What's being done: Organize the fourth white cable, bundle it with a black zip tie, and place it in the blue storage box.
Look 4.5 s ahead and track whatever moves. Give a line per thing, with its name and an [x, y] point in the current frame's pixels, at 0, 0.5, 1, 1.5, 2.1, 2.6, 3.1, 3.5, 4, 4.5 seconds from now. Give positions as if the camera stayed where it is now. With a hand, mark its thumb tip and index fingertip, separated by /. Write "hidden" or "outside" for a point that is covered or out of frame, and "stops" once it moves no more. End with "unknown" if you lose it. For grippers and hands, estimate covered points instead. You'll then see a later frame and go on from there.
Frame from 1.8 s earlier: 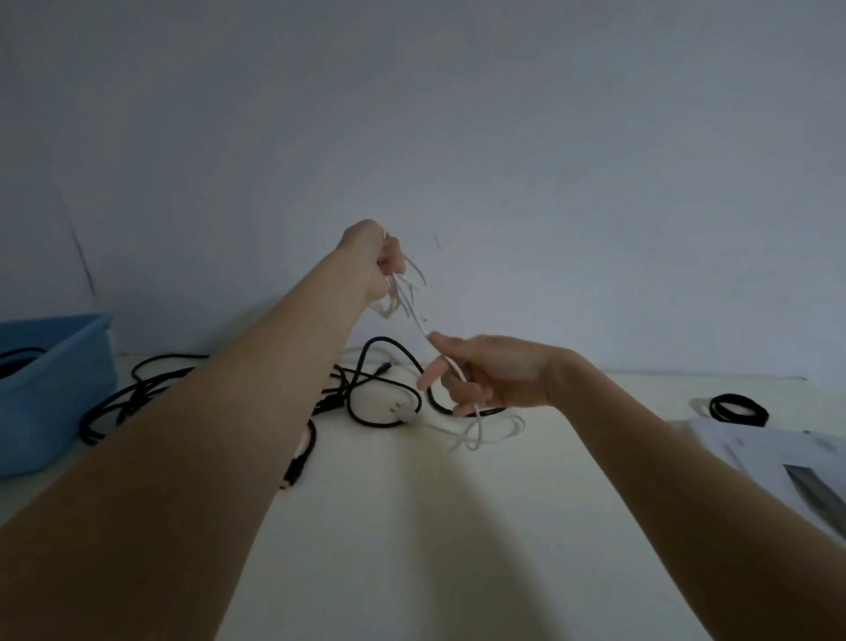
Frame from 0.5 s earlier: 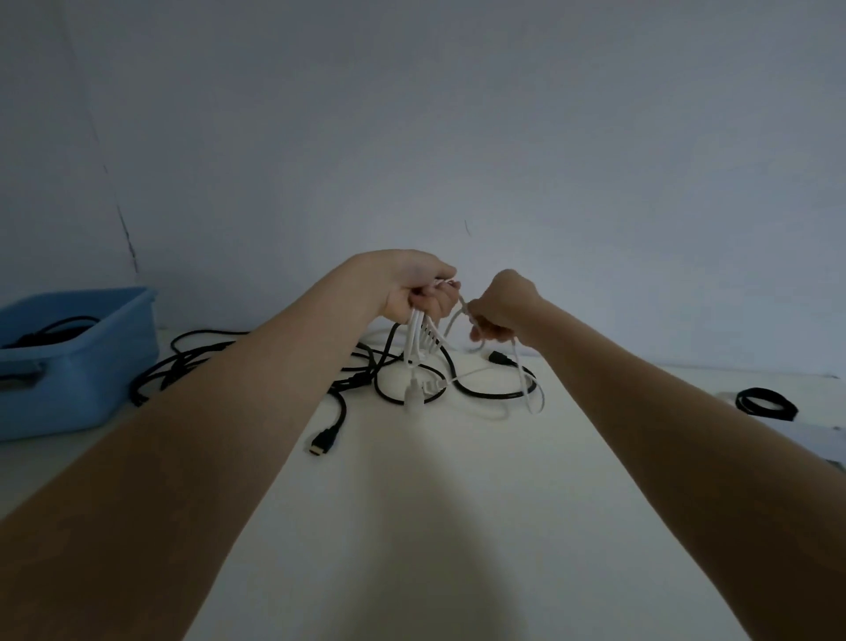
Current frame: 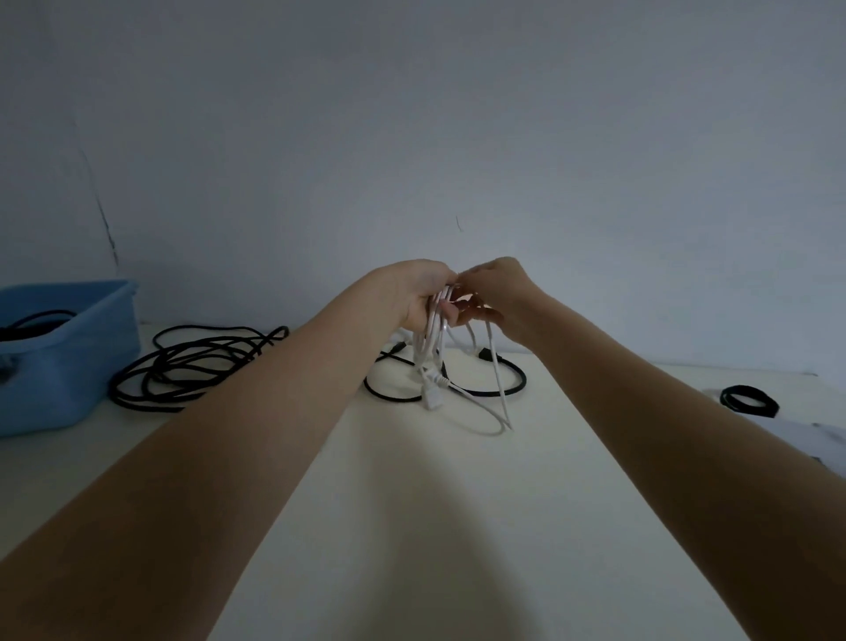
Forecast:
white power cable: [434, 337] [448, 297] [449, 254] [454, 293] [454, 297] [473, 293] [479, 250] [495, 248] [520, 244] [581, 315]
left hand: [455, 292]/[470, 299] [440, 250]/[456, 245] [450, 186]/[444, 187] [486, 245]/[476, 253] [453, 266]/[474, 263] [483, 235]/[468, 253] [484, 190]/[447, 213] [504, 221]/[484, 236] [515, 256]/[508, 269] [564, 284]/[551, 305]
right hand: [468, 292]/[452, 293] [457, 283]/[462, 257] [438, 331]/[479, 385] [516, 336]/[540, 336] [455, 264]/[445, 253] [459, 273]/[482, 232] [482, 245]/[487, 261] [518, 228]/[545, 251] [547, 231]/[579, 258] [578, 297]/[587, 305]

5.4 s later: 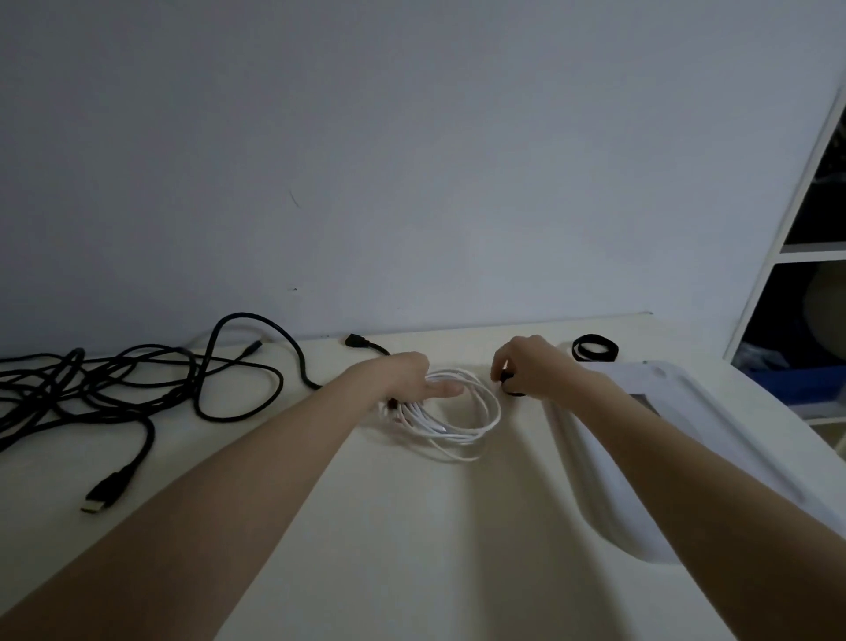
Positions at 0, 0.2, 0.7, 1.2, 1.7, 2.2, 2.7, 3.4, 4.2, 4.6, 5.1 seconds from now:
white power cable: [449, 406] [453, 405] [461, 399] [451, 394] [424, 384] [395, 395] [390, 386] [378, 382] [359, 306] [349, 307] [366, 304]
black strap cable tie: [510, 383] [512, 384] [512, 384] [509, 387] [437, 343] [413, 346] [423, 318] [388, 355] [377, 339] [358, 341] [367, 330]
left hand: [461, 383]/[410, 388] [465, 361]/[423, 385] [464, 358]/[428, 381] [449, 349]/[426, 382] [423, 334]/[407, 363] [411, 324]/[402, 365] [398, 331]/[394, 356] [400, 311]/[391, 341] [333, 249]/[340, 283] [332, 246]/[327, 283] [325, 269]/[334, 306]
right hand: [513, 380]/[495, 380] [522, 339]/[519, 336] [528, 337]/[519, 349] [488, 381]/[484, 369] [437, 340]/[445, 341] [404, 348]/[410, 345] [405, 301]/[389, 315] [390, 358]/[417, 376] [369, 322]/[370, 341] [344, 332]/[377, 358] [391, 316]/[407, 329]

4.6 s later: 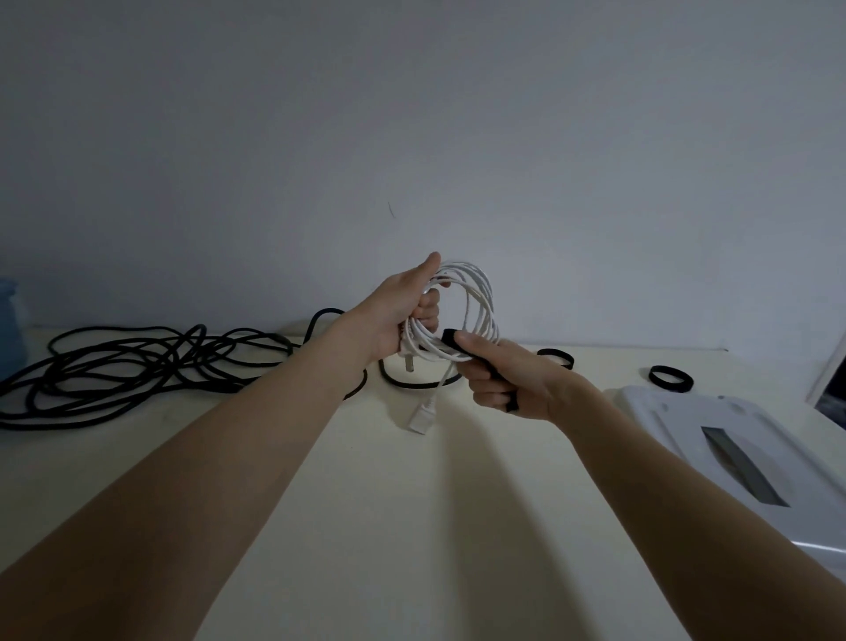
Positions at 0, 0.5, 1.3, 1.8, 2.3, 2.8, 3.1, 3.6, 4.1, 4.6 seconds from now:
white power cable: [452, 312] [461, 311] [461, 361] [454, 361] [456, 365] [438, 378] [441, 374] [453, 360] [454, 349] [449, 334]
black strap cable tie: [460, 344] [467, 334] [477, 319] [479, 319] [489, 308] [481, 324] [480, 326] [490, 320] [479, 308] [459, 296]
left hand: [440, 256]/[435, 288] [427, 276]/[433, 310] [485, 296]/[472, 322] [465, 312]/[463, 328] [483, 304]/[478, 338] [461, 331]/[462, 347] [479, 321]/[483, 337] [490, 326]/[493, 325] [474, 306]/[468, 303] [461, 283]/[454, 280]
right hand: [448, 334]/[475, 360] [482, 325]/[499, 338] [465, 329]/[491, 324] [462, 335]/[492, 338] [462, 343]/[502, 349] [483, 326]/[504, 327] [487, 316]/[486, 326] [489, 324]/[489, 327] [484, 329]/[485, 330] [443, 329]/[455, 270]

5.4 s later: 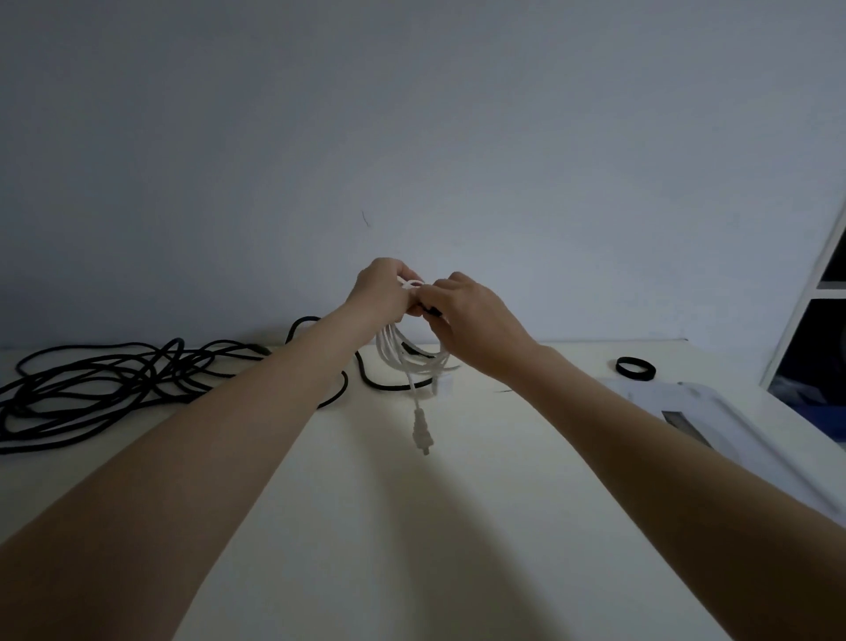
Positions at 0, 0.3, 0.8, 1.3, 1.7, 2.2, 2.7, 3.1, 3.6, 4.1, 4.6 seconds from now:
white power cable: [411, 336] [401, 348] [405, 348] [416, 347] [438, 349] [450, 355] [430, 328] [412, 335] [390, 338] [365, 318] [12, 217]
black strap cable tie: [432, 311] [419, 318] [428, 322] [447, 316] [468, 301] [471, 321] [434, 283] [419, 291] [407, 302] [377, 276] [69, 200]
left hand: [411, 296]/[424, 288] [408, 304]/[412, 302] [410, 311]/[413, 303] [431, 309]/[427, 323] [451, 314]/[456, 324] [461, 318]/[469, 319] [435, 295]/[431, 299] [419, 303]/[419, 310] [393, 302]/[396, 307] [367, 276]/[369, 275] outside/[7, 250]
right hand: [433, 308]/[423, 310] [426, 309]/[413, 304] [421, 320]/[421, 322] [439, 317]/[449, 331] [483, 280]/[483, 293] [469, 324]/[467, 331] [435, 291]/[434, 270] [424, 284]/[412, 271] [409, 306]/[403, 319] [360, 282]/[364, 298] [41, 199]/[29, 203]

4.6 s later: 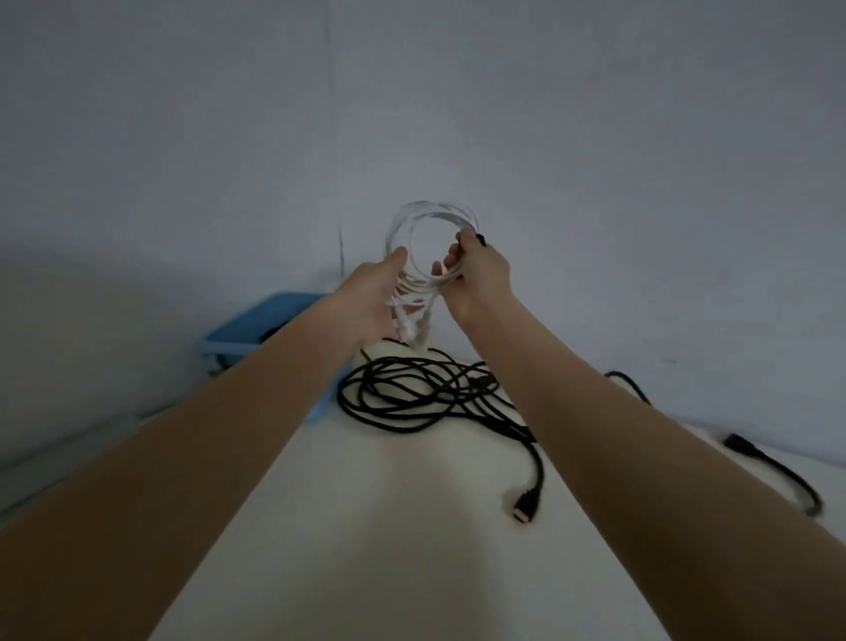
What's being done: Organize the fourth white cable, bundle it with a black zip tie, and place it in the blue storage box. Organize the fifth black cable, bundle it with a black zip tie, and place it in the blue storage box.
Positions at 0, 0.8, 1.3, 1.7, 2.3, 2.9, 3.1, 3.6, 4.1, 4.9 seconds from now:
white power cable: [431, 248] [292, 322] [312, 333] [301, 330] stops
thick black HDMI cable: [430, 394] [430, 394] [430, 394] [430, 394] [449, 397] [571, 330] [625, 273] [693, 314] [758, 393] [710, 292]
thin black cable: [482, 379] [482, 379] [482, 379] [482, 379] [670, 492] [818, 408] [804, 444] outside stops
left hand: [405, 254]/[426, 275] [268, 307]/[273, 313] [300, 348]/[312, 357] [415, 307]/[421, 314] [587, 469]/[580, 457] [591, 339]/[587, 345] [653, 274]/[665, 277] [697, 358]/[701, 358] [828, 305]/[772, 330] [795, 224]/[821, 241]
right hand: [456, 237]/[453, 240] [320, 303]/[325, 301] [323, 319]/[320, 321] [464, 360]/[456, 365] [677, 496]/[705, 505] [786, 346]/outside [745, 381]/[747, 383] outside [842, 379]/[809, 397] [731, 491]/[709, 447]

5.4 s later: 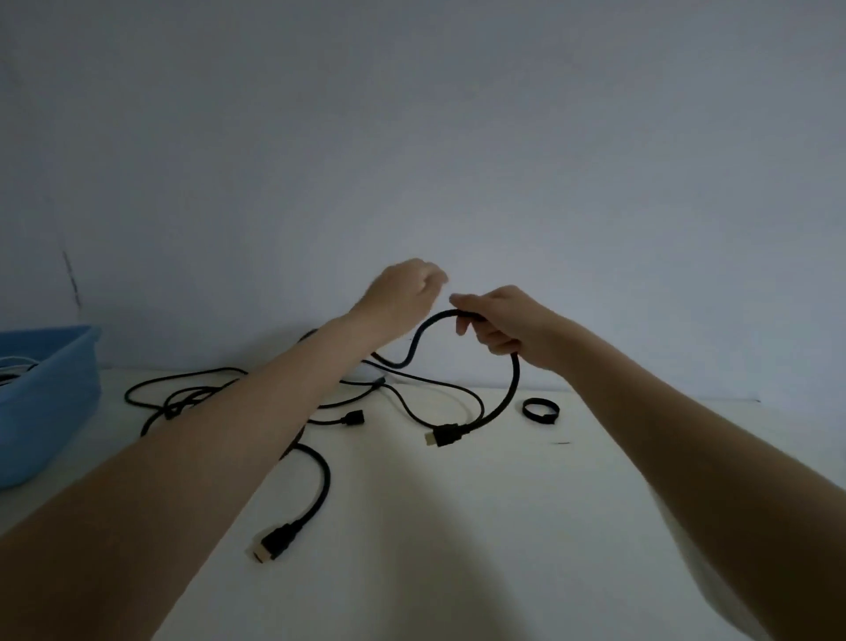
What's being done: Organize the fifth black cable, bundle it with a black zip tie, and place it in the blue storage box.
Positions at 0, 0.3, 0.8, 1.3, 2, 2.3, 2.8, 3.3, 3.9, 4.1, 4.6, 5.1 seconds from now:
thick black HDMI cable: [420, 333] [432, 304] [419, 299] [402, 299] [362, 341] [403, 317] [405, 316] [384, 235] [370, 292] [321, 304] [341, 308] [333, 334]
left hand: [429, 269]/[437, 285] [447, 240]/[442, 275] [416, 229]/[421, 242] [395, 207]/[383, 206] [361, 249]/[351, 248] [408, 298]/[416, 316] [413, 301]/[430, 330] [378, 204]/[390, 208] [406, 218]/[403, 230] [364, 224]/[365, 233] [333, 220]/[319, 223] [351, 242]/[343, 243]
right hand: [452, 300]/[462, 330] [471, 259]/[474, 274] [450, 309]/[450, 336] [413, 353]/[464, 357] [413, 347]/[437, 358] [402, 299]/[403, 303] [414, 295]/[421, 303] [425, 302]/[429, 281] [441, 424]/[476, 404] [386, 380]/[439, 373] [450, 300]/[427, 320] [412, 347]/[448, 346]

